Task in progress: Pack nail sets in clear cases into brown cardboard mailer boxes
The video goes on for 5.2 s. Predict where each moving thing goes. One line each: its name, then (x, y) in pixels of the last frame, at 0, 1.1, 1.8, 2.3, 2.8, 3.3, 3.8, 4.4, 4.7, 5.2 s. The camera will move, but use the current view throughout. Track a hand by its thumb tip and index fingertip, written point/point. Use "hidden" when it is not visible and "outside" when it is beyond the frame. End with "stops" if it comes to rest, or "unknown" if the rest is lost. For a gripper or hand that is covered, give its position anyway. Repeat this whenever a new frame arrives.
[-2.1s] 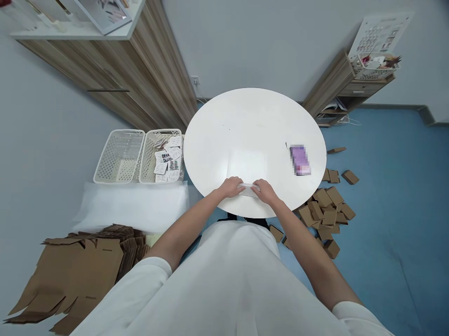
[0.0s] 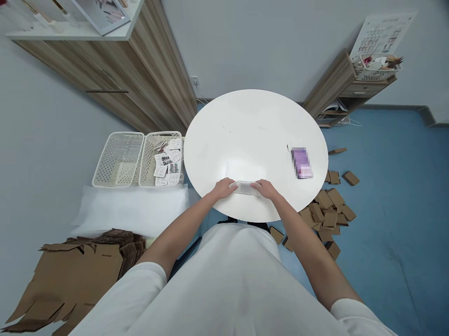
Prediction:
white foam wrapping sheet: (245, 185) (245, 184) (242, 183) (241, 183) (235, 185) (241, 183) (242, 183) (242, 184) (242, 188) (242, 190)
left hand: (236, 186)/(236, 186) (243, 199)/(247, 188) (247, 206)/(250, 191) (243, 210)/(248, 198) (227, 193)/(216, 188) (241, 195)/(239, 194) (243, 199)/(244, 198) (240, 199)/(244, 188) (242, 205)/(242, 187) (239, 196)/(239, 192)
right hand: (252, 184)/(253, 189) (258, 184)/(264, 181) (252, 190)/(252, 189) (253, 198)/(252, 185) (244, 198)/(243, 185) (243, 198)/(241, 187) (246, 191)/(245, 185) (246, 204)/(243, 187) (246, 206)/(241, 192) (247, 193)/(248, 196)

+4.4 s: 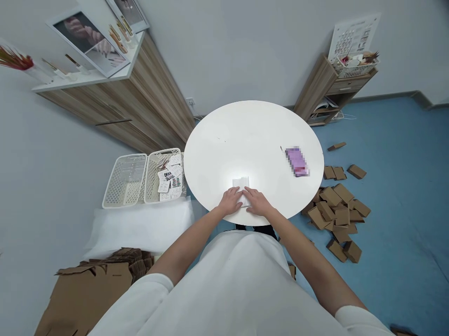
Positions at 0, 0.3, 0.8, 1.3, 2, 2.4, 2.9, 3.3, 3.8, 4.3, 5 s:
white foam wrapping sheet: (241, 189) (242, 193) (242, 195) (241, 191) (241, 189) (217, 178) (196, 167) stops
left hand: (241, 204)/(244, 193) (244, 210)/(242, 192) (240, 201)/(239, 198) (238, 195)/(234, 192) (238, 193)/(232, 195) (214, 186)/(211, 185) (196, 177)/(192, 173) (197, 178)/(191, 175) (204, 196)/(201, 194) (202, 226)/(202, 220) (141, 255)/(134, 250)
right hand: (248, 209)/(242, 192) (248, 210)/(242, 197) (247, 197)/(249, 200) (249, 189)/(252, 182) (248, 190)/(250, 190) (222, 181)/(225, 178) (202, 170)/(205, 167) (203, 170)/(208, 165) (223, 187)/(224, 182) (216, 207)/(214, 205) (156, 237)/(158, 233)

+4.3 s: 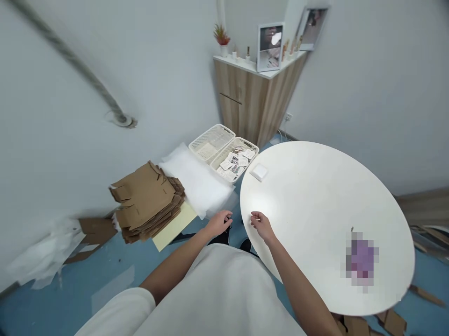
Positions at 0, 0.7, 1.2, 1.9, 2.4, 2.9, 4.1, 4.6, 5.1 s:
brown cardboard mailer box: (144, 195) (144, 195) (145, 195) (145, 195) (146, 196) (139, 195) (139, 201) (161, 200) (247, 202)
left hand: (233, 220)/(235, 215) (186, 195)/(185, 188) (169, 198)/(167, 194) (163, 202)/(167, 203) (164, 205)/(168, 207) (154, 210)/(160, 209) unknown
right hand: (252, 218)/(251, 213) (201, 194)/(202, 192) (173, 191)/(172, 186) (169, 187)/(173, 184) (171, 209)/(168, 208) (160, 206)/(163, 201) (166, 198)/(166, 194) (176, 202)/(180, 194) (270, 232)/(280, 218)

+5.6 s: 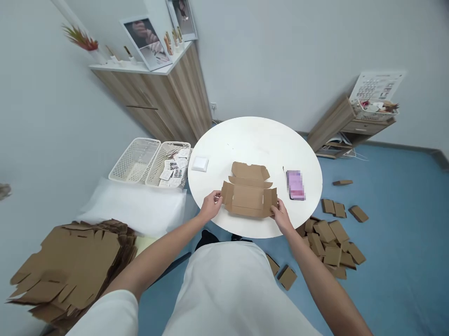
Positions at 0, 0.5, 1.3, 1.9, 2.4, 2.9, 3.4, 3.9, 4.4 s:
brown cardboard mailer box: (248, 191) (249, 191) (248, 187) (247, 187) (244, 190) (243, 190) (240, 194) stops
left hand: (222, 197)/(224, 194) (222, 198)/(221, 193) (233, 212)/(239, 192) (234, 205)/(241, 184) (222, 204)/(217, 192) (231, 200)/(226, 195) (223, 203)/(223, 203) (227, 215)/(224, 190) (226, 216)/(229, 190)
right hand: (272, 207)/(273, 197) (271, 208)/(271, 201) (264, 184)/(261, 181) (252, 206)/(254, 184) (250, 210)/(249, 188) (245, 213)/(246, 190) unknown

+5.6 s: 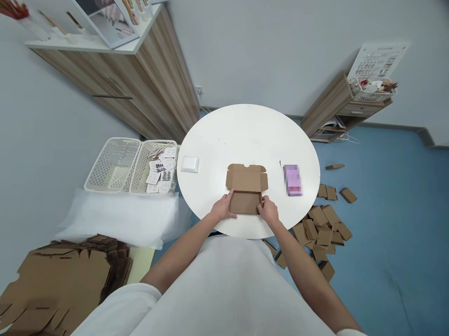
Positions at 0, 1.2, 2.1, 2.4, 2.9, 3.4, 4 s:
white foam wrapping sheet: (190, 164) (190, 164) (193, 165) (205, 172) (248, 190) stops
brown cardboard mailer box: (246, 190) (249, 179) stops
left hand: (238, 219)/(234, 191) (225, 196)/(218, 185) (189, 172)/(188, 165) (197, 175)/(197, 172) (241, 193)/(241, 188) (244, 199)/(245, 194) unknown
right hand: (261, 205)/(262, 201) (259, 197)/(265, 184) (195, 171)/(197, 167) (210, 178)/(211, 177) (256, 200)/(253, 194) (257, 201)/(253, 194) (273, 176)/(271, 175)

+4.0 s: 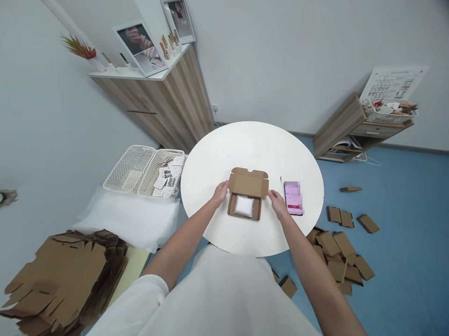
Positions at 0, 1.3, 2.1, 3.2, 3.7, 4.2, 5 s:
brown cardboard mailer box: (247, 193) (246, 208) (245, 209) (242, 211) (241, 214) stops
right hand: (270, 192)/(270, 190) (261, 210)/(262, 209) (261, 226)/(262, 216) (261, 210)/(259, 216) (260, 215)/(259, 206) (261, 217)/(258, 208) (258, 218)/(258, 208)

